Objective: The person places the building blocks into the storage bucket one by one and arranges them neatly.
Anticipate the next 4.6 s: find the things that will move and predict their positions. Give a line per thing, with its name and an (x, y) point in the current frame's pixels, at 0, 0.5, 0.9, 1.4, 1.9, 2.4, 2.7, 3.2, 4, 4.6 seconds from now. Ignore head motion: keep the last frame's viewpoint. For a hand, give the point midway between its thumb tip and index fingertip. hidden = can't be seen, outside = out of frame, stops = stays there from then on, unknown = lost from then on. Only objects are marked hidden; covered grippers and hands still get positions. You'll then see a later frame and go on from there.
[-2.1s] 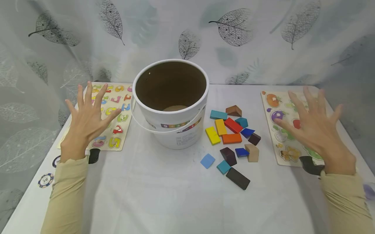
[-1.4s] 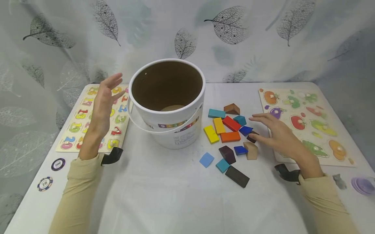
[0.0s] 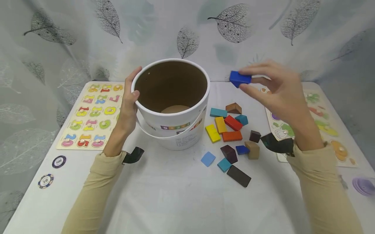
dark blue triangular block: (240, 79) (192, 70) (191, 86) hidden hidden hidden hidden hidden hidden hidden
orange rectangular block: (232, 136) (232, 136) (232, 136) (232, 136) (232, 136) (233, 138) (238, 127) (198, 76) hidden hidden
right hand: (243, 84) (199, 71) (200, 80) (228, 101) (235, 135) (235, 140) (240, 128) (206, 78) (192, 88) (232, 140)

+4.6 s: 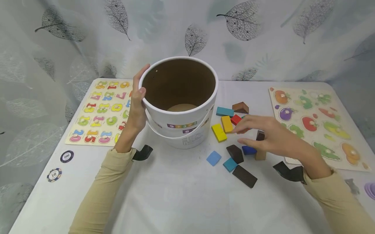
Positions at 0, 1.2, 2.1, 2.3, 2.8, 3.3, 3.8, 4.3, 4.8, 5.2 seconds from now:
dark purple wedge block: (235, 153) (236, 145) (228, 94) (205, 81) (197, 79) hidden hidden hidden hidden hidden
small teal block: (230, 164) (230, 164) (230, 164) (230, 164) (230, 164) (230, 164) (230, 164) (230, 165) (234, 156) (241, 115)
right hand: (239, 140) (232, 150) (233, 101) (214, 87) (204, 82) (207, 83) (239, 115) (229, 168) (231, 160) (241, 119)

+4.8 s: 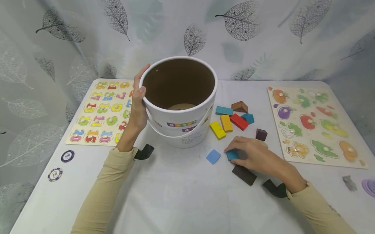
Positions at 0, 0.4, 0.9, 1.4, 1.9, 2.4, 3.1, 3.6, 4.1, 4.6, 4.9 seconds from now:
small teal block: (233, 155) (239, 113) (197, 73) (196, 102) hidden hidden hidden hidden hidden hidden hidden
red block: (239, 122) (239, 122) (239, 122) (239, 122) (239, 122) (240, 118) (243, 129) (242, 78) (199, 78) hidden hidden
right hand: (230, 159) (240, 117) (200, 75) (203, 75) (240, 93) (237, 120) (242, 131) (240, 85) (194, 80) (198, 80) (226, 68)

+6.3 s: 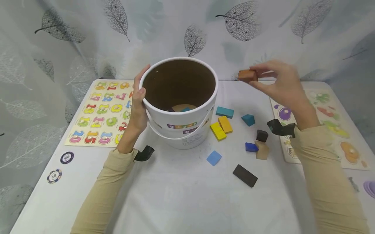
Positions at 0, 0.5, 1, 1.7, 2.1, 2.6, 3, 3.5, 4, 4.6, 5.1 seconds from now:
brown wooden triangular block: (247, 75) (200, 66) (192, 80) hidden hidden hidden hidden hidden hidden hidden hidden
teal triangular block: (248, 120) (248, 120) (248, 120) (248, 120) (250, 119) (251, 119) (255, 121) (248, 73) (200, 75) hidden hidden
right hand: (251, 77) (209, 68) (197, 78) (247, 84) (251, 119) (250, 121) (254, 122) (249, 79) (203, 79) (209, 90) (259, 133)

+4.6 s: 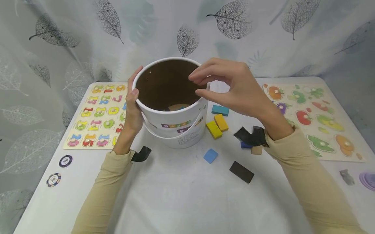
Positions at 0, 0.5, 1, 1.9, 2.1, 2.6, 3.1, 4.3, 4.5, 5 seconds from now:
tan wooden block: (257, 150) (257, 150) (257, 147) (250, 121) (236, 82) (189, 75) hidden hidden hidden hidden
dark brown flat rectangular block: (241, 172) (241, 172) (241, 172) (241, 172) (241, 172) (241, 172) (241, 172) (241, 168) (241, 168) (240, 130)
right hand: (199, 89) (251, 130) (259, 146) (255, 123) (241, 88) (198, 75) (198, 79) (239, 171) (239, 170) (240, 134)

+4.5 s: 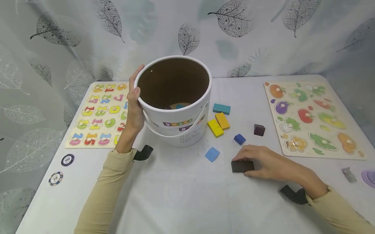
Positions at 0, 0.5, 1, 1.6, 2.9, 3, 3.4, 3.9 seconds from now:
dark brown flat rectangular block: (243, 166) (242, 128) (192, 70) hidden hidden hidden hidden hidden
light blue square block: (212, 154) (212, 154) (212, 154) (212, 154) (214, 151) (214, 142) (201, 83) (191, 94)
right hand: (241, 169) (242, 132) (195, 75) (194, 81) (215, 154) (216, 146) (207, 90) (196, 85)

